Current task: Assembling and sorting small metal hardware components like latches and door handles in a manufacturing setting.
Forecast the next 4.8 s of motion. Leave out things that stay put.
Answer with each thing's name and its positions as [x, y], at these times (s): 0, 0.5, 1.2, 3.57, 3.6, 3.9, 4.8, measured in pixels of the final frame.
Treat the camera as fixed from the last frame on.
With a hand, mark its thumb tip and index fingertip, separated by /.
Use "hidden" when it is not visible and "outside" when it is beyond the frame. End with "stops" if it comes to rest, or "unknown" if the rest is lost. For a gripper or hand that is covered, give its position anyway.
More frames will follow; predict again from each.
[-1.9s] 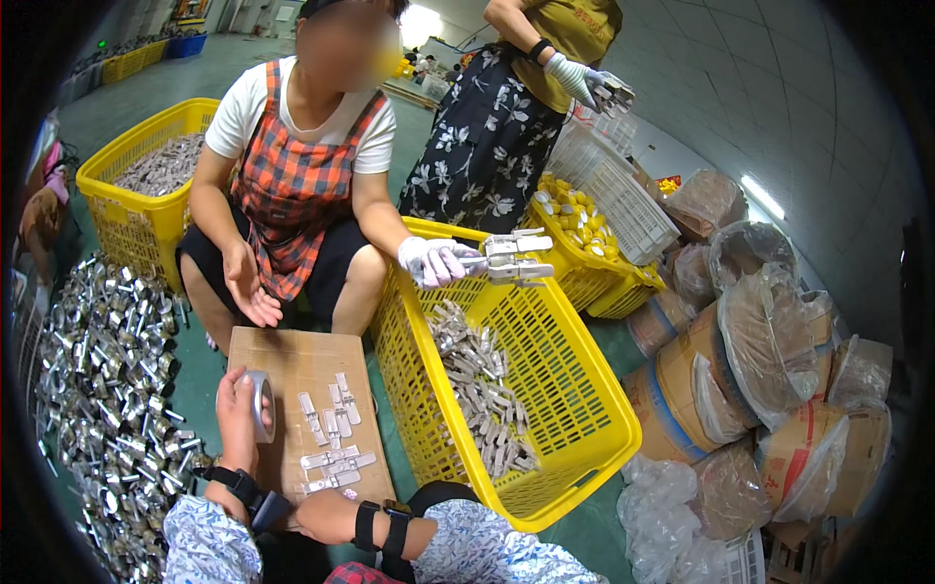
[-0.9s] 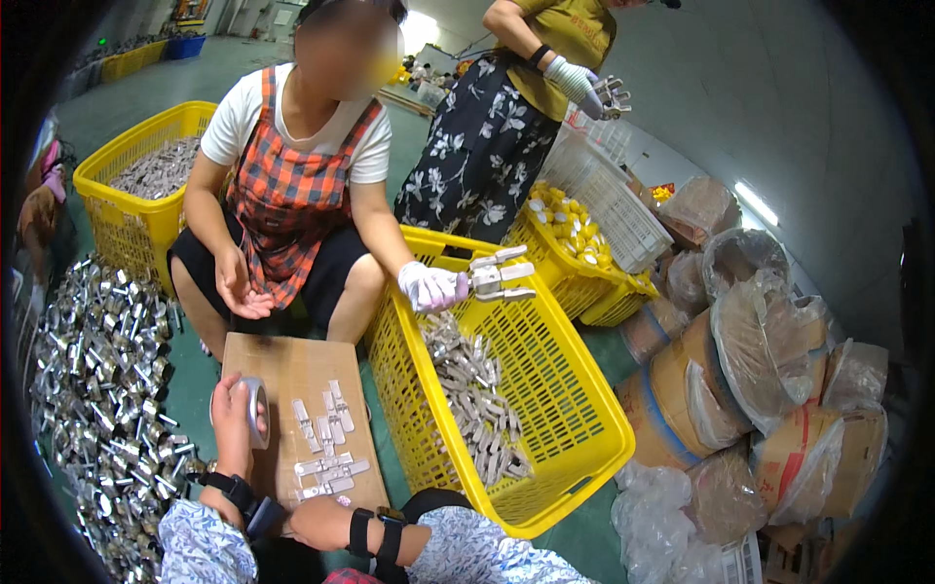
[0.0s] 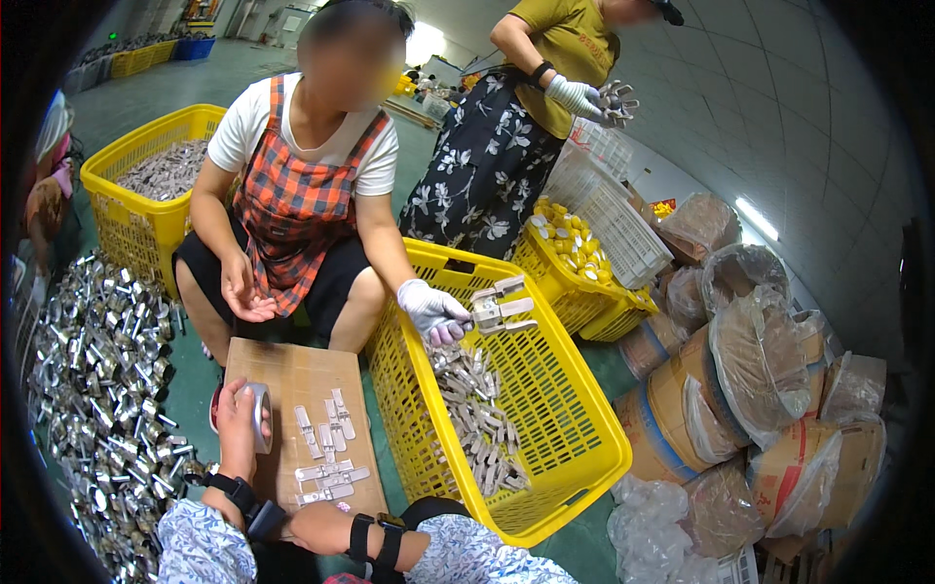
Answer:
right hand: [303, 538]/[313, 530] [302, 538]/[312, 530] [303, 538]/[314, 530] [296, 540]/[304, 534] [297, 542]/[304, 535] [293, 540]/[293, 533] [295, 546]/[306, 536]

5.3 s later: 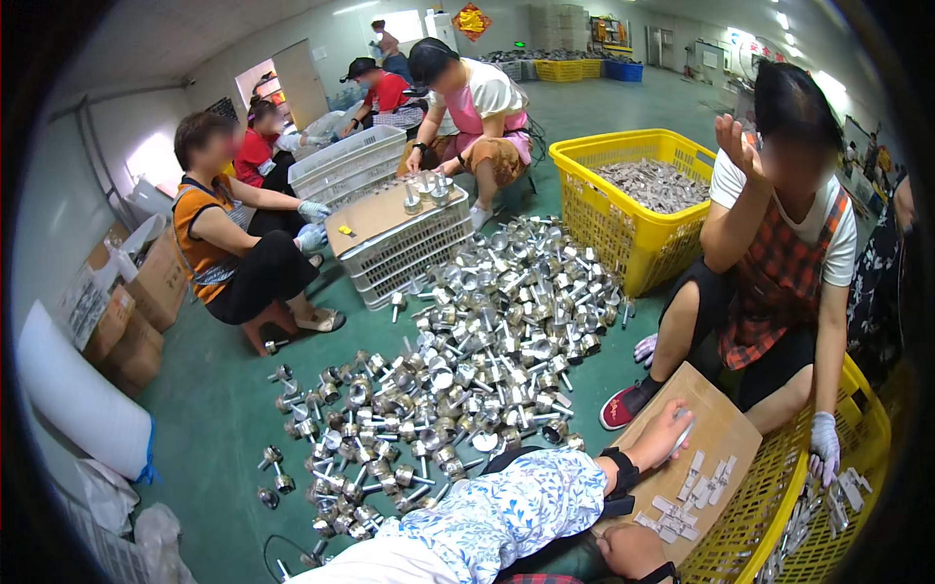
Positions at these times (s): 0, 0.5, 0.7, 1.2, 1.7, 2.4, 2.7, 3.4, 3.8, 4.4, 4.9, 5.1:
right hand: [598, 541]/[610, 541] [597, 542]/[609, 542] [597, 542]/[608, 543] [608, 541]/[619, 544] [611, 540]/[612, 542] [607, 541]/[611, 544] [609, 542]/[611, 543] [612, 543]/[612, 544] [610, 543]/[613, 545] [611, 544]/[615, 546] stops

